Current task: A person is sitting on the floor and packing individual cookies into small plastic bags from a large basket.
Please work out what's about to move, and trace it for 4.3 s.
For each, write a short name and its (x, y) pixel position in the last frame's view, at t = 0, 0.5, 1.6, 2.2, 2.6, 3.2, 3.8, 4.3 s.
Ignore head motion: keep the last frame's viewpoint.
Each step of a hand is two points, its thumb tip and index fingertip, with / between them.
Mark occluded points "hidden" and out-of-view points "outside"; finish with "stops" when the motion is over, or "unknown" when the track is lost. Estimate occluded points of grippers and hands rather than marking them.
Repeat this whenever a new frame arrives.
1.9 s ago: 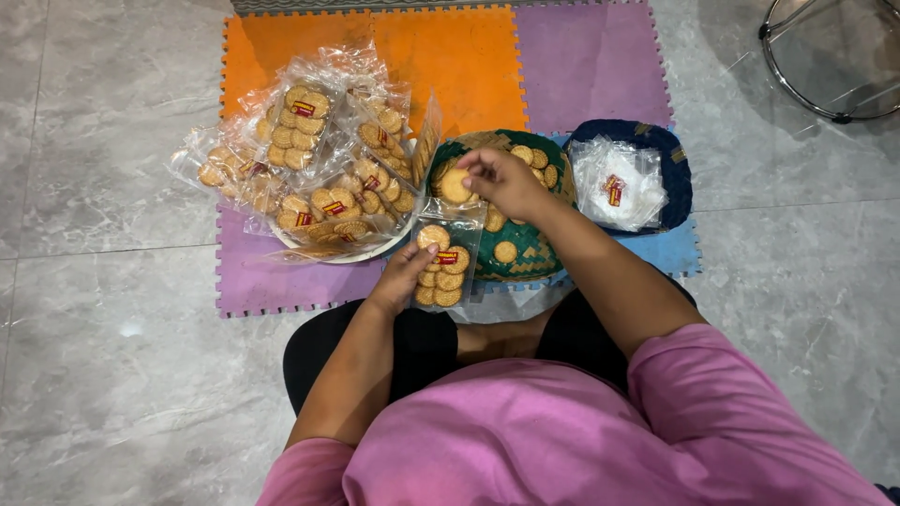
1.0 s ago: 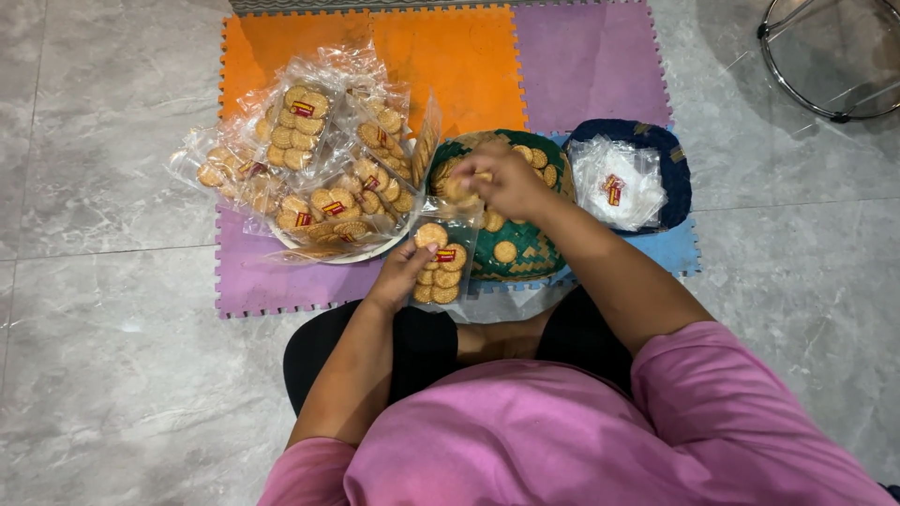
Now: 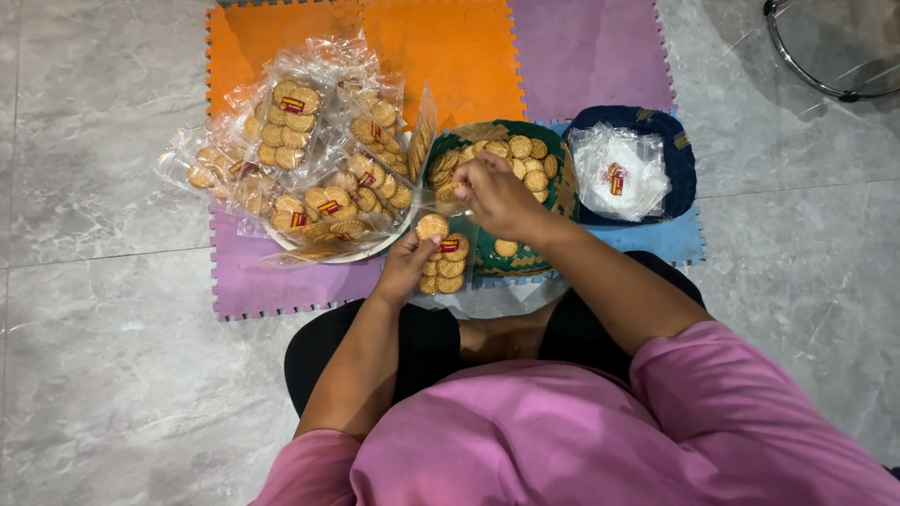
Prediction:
clear plastic bag of cookies: (444, 250) (447, 252) (446, 256) (452, 264) (458, 267) (474, 256) stops
round cookie: (456, 190) (460, 198) (459, 231) (463, 239) hidden hidden hidden hidden
left hand: (438, 237)/(438, 242) (437, 240)/(437, 243) (455, 265)/(445, 230) (457, 247)/(453, 229) (462, 241)/(461, 235) (462, 210)/(464, 215) (464, 206)/(464, 213) (432, 199)/(449, 215)
right hand: (457, 194)/(463, 180) (455, 196)/(460, 185) (457, 232)/(450, 216) (459, 224)/(451, 224) (456, 225)/(445, 200) (466, 212)/(470, 208) (481, 198)/(481, 205) (482, 188)/(478, 199)

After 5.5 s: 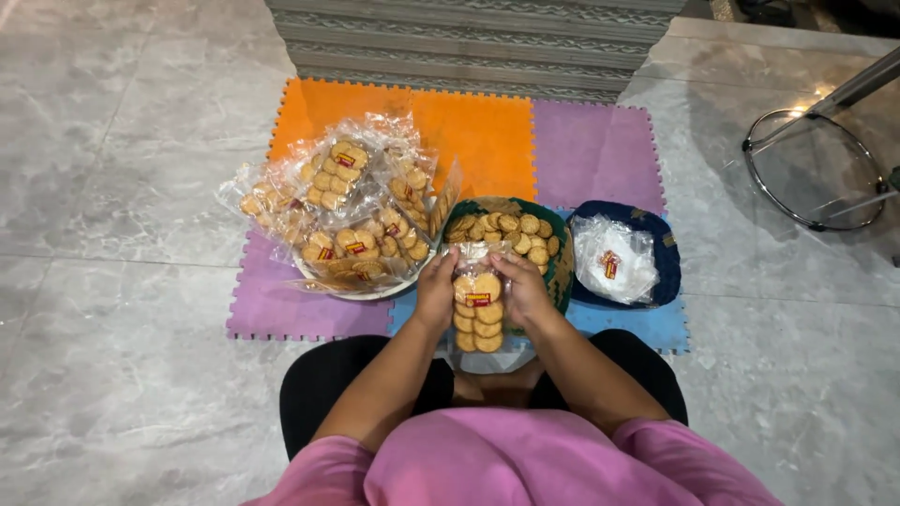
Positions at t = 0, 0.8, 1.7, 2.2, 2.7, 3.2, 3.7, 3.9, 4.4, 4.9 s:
clear plastic bag of cookies: (478, 302) (478, 294) (480, 295) (482, 293) (486, 302) (490, 295) (498, 304) (488, 307) (485, 305) (470, 295)
left hand: (453, 248)/(460, 266) (444, 240)/(453, 256) (459, 243)/(459, 255) (451, 240)/(455, 253) (466, 252)/(467, 261) (457, 244)/(461, 256) (483, 260)/(482, 271) (483, 262)/(483, 272) (462, 265)/(461, 278) (468, 301)/(464, 286)
right hand: (493, 255)/(490, 257) (495, 243)/(498, 248) (497, 244)/(494, 251) (502, 243)/(497, 251) (494, 248)/(492, 262) (508, 244)/(501, 253) (513, 250)/(510, 270) (491, 268)/(495, 273) (501, 261)/(504, 271) (508, 256)/(501, 254)

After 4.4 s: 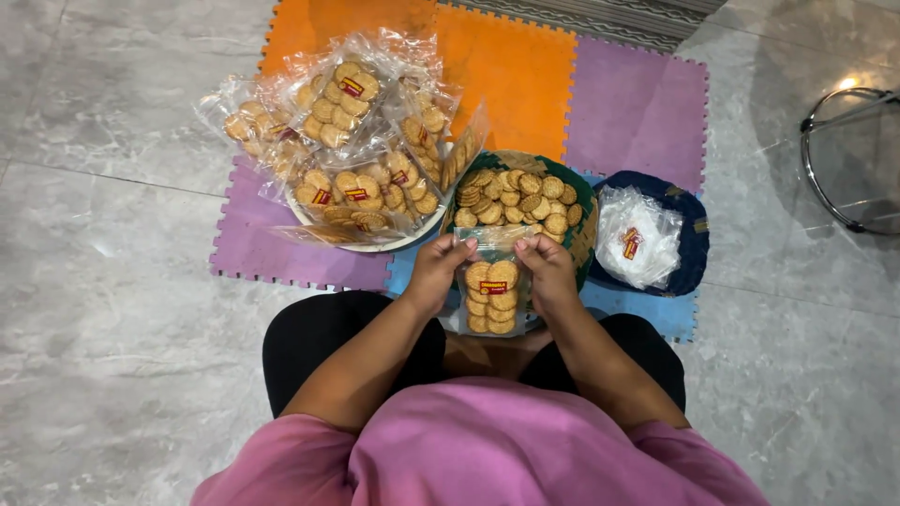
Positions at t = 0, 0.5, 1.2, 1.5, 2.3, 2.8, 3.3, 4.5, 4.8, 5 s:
clear plastic bag of cookies: (492, 285) (477, 270) (423, 141) (427, 139) (428, 160) stops
clear plastic bag with red label: (633, 242) (633, 242) (633, 242) (633, 242) (622, 230) (593, 243) (495, 289) (484, 308) (468, 290) (443, 277)
left hand: (472, 240)/(469, 254) (474, 281)/(471, 262) (431, 152)/(408, 133) (437, 166)/(413, 128) (424, 241)/(415, 191) (445, 266)/(449, 245) (448, 208)/(517, 207) (470, 319)/(499, 266) (456, 266)/(482, 246) (409, 250)/(461, 250)
right hand: (517, 241)/(518, 252) (524, 233)/(516, 228) (652, 233)/(654, 223) (680, 241)/(683, 234) (602, 245)/(617, 215) (625, 216)/(645, 204) (516, 245)/(531, 240) (505, 293)/(520, 287) (487, 251)/(493, 253) (508, 226)/(510, 222)

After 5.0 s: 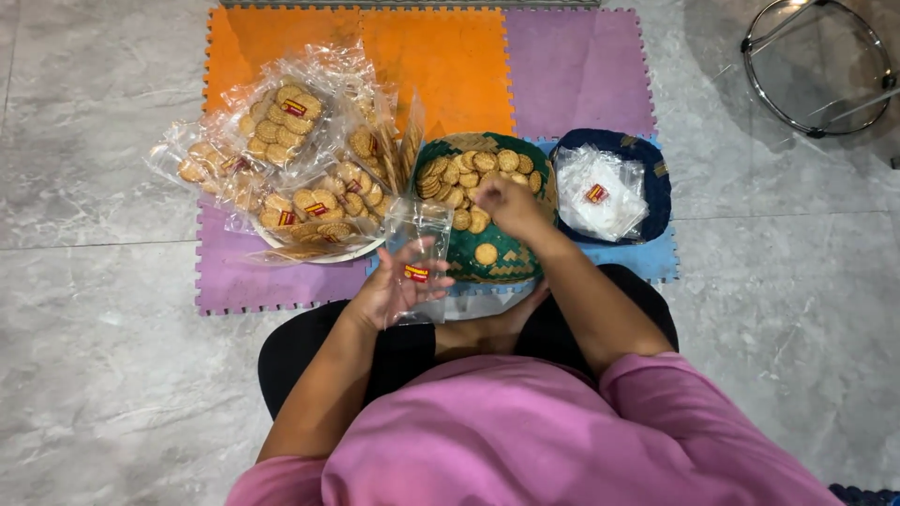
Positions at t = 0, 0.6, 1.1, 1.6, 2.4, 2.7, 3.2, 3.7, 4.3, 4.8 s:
clear plastic bag with red label: (416, 264) (422, 264) (426, 266) (430, 273) (419, 274) (422, 277) (428, 288) (435, 288) (426, 260) (412, 255)
round cookie: (487, 254) (487, 254) (487, 254) (487, 254) (487, 254) (489, 251) (454, 227) (449, 267) (420, 251) (405, 248)
left hand: (377, 245)/(431, 236) (378, 239)/(432, 231) (401, 247)/(436, 231) (429, 267)/(439, 225) (392, 236)/(428, 237) (394, 238)/(434, 243) (406, 244)/(443, 249) (421, 252)/(454, 257) (425, 264)/(423, 255) (412, 256)/(411, 248)
right hand: (473, 204)/(475, 200) (477, 214)/(483, 205) (439, 237)/(441, 208) (450, 267)/(459, 257) (482, 238)/(488, 233) (489, 254)/(494, 240) (457, 226)/(466, 208) (461, 264)/(462, 253) (467, 177)/(464, 167) (483, 236)/(485, 215)

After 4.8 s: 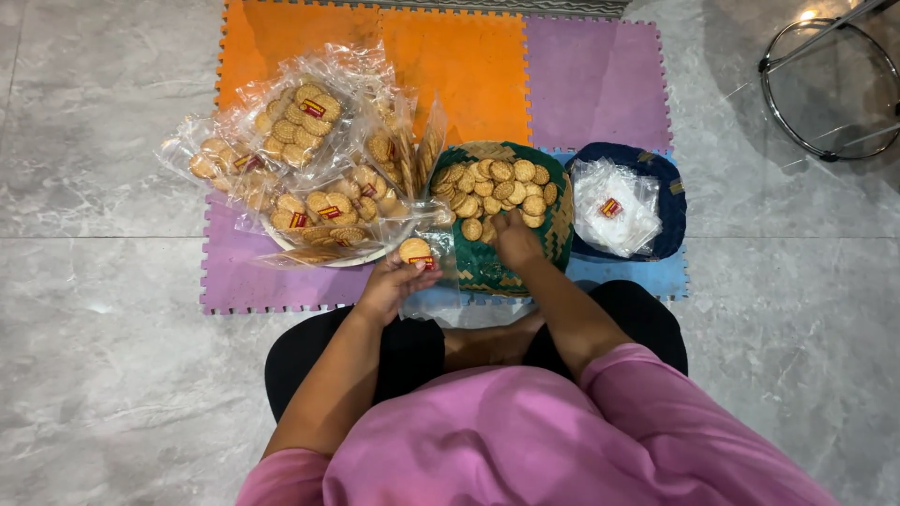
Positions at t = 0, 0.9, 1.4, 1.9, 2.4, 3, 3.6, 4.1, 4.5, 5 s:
clear plastic bag with red label: (423, 261) (432, 270) (442, 276) (445, 281) (443, 280) (453, 292) (458, 261) (448, 230) (457, 259) (474, 280)
round cookie: (415, 253) (425, 261) (438, 268) (443, 274) (437, 267) (444, 276) (441, 279) (415, 232) (425, 254) (447, 302)
round cookie: hidden (472, 238) (474, 206) (472, 224) (463, 258) (466, 276) (458, 286) (421, 251) (424, 273) (458, 311)
left hand: (422, 262)/(421, 253) (432, 275)/(429, 263) (441, 282)/(441, 268) (444, 288)/(444, 272) (441, 278)/(441, 262) (451, 268)/(457, 254) (462, 273)/(460, 261) (417, 237)/(414, 231) (426, 255)/(422, 220) (453, 294)/(464, 282)
right hand: (491, 242)/(495, 222) (469, 248)/(472, 241) (488, 205)/(490, 186) (480, 221)/(477, 210) (463, 266)/(459, 246) (467, 256)/(465, 254) (453, 236)/(458, 237) (480, 207)/(480, 210) (491, 258)/(473, 235) (482, 255)/(485, 256)

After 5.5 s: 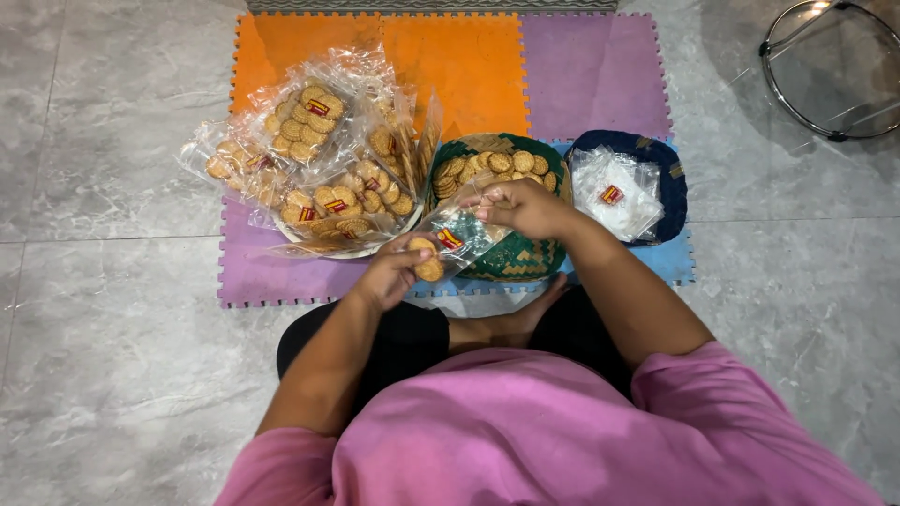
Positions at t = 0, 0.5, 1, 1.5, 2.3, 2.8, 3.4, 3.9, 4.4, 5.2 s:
clear plastic bag with red label: (451, 238) (455, 249) (455, 249) (449, 227) (417, 221) (429, 224) (437, 230) (444, 229) (448, 241) (453, 241)
round cookie: (420, 249) (431, 265) (422, 253) (422, 238) (390, 235) (400, 235) (405, 237) (413, 235) (415, 241) (419, 248)
round cookie: (429, 267) (439, 284) (428, 274) (431, 257) (398, 252) (407, 251) (412, 255) (418, 253) (418, 258) (429, 269)
round cookie: hidden hidden hidden hidden (509, 177) (499, 179) (497, 181) (476, 211) (445, 243) (449, 239)
left hand: (429, 252)/(432, 233) (435, 263)/(447, 269) (433, 266)/(442, 262) (423, 244)/(432, 240) (388, 237)/(393, 230) (398, 240)/(402, 224) (404, 242)/(406, 231) (411, 240)/(411, 233) (416, 242)/(419, 232) (435, 256)/(435, 252)
right hand: (480, 217)/(491, 228) (481, 219)/(489, 229) (495, 243)/(503, 247) (480, 214)/(493, 214) (502, 177)/(516, 162) (501, 180)/(513, 167) (502, 182)/(508, 163) (487, 220)/(497, 185) (476, 252)/(461, 227) (458, 248)/(461, 237)

